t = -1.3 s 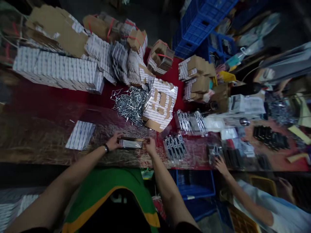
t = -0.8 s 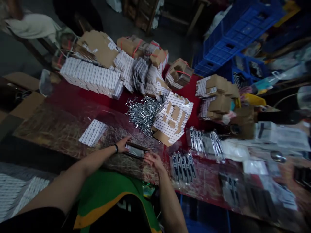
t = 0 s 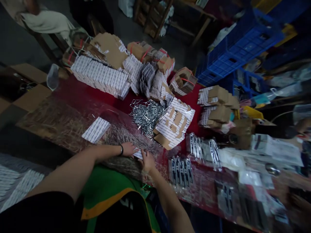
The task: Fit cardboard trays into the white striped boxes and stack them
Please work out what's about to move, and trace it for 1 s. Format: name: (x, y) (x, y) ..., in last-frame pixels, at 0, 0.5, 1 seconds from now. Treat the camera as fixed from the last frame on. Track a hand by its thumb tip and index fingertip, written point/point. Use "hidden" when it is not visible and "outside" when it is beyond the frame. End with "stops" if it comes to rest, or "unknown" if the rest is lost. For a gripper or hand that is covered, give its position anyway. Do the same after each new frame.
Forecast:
left hand: (132, 160)/(138, 152) (134, 153)/(140, 150) (134, 156)/(142, 150)

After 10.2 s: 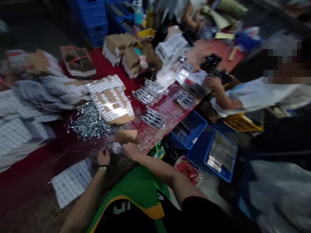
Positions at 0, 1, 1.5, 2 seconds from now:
white striped box: (124, 140) (130, 144) (125, 149) (128, 152)
bagged metal latch: (149, 122) (147, 129) (126, 149) hidden
left hand: (109, 149)/(109, 148) (121, 152)/(120, 152) (121, 157)/(117, 152) (123, 157)/(123, 148)
right hand: (124, 152)/(123, 149) (147, 137)/(149, 132) (133, 148)/(133, 144) (139, 154)/(131, 145)

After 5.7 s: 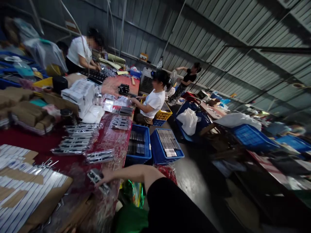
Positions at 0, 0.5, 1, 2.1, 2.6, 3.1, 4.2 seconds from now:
white striped box: hidden hidden (82, 232) outside outside stops
white striped box: hidden hidden hidden (35, 207) outside outside (76, 216)

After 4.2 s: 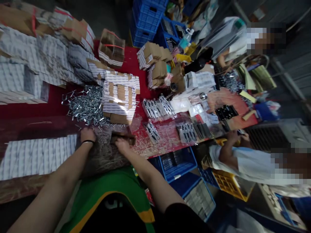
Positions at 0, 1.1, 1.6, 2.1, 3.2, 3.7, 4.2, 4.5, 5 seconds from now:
white striped box: (123, 139) (125, 143) (117, 149) (117, 148) (99, 146) (82, 148) stops
white striped box: hidden hidden hidden hidden (119, 114) (119, 127) (112, 167) (111, 175) (112, 155)
bagged metal latch: (150, 133) (151, 132) (118, 155) hidden hidden hidden hidden hidden hidden
right hand: (118, 145)/(117, 147) (149, 139)/(150, 135) (121, 155)/(121, 148) (125, 152)/(123, 144) (124, 122)/(135, 113) (128, 134)/(130, 121) (120, 159)/(117, 153) (120, 163)/(117, 163) (120, 147)/(121, 145)

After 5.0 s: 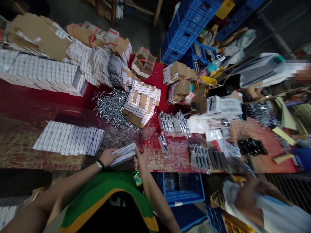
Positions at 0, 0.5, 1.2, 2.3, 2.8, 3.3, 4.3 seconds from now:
white striped box: (122, 155) (139, 139) (132, 145) (132, 150) (108, 141) (102, 140) (102, 140)
white striped box: hidden hidden hidden hidden (138, 112) (142, 128) (109, 172)
left hand: (121, 155)/(120, 155) (117, 131)/(116, 132) (123, 151)/(125, 144) (129, 157)/(132, 146) (111, 148)/(106, 145) (134, 123)/(132, 120) (106, 173)/(106, 169)
right hand: (132, 149)/(132, 147) (140, 142)/(140, 142) unknown

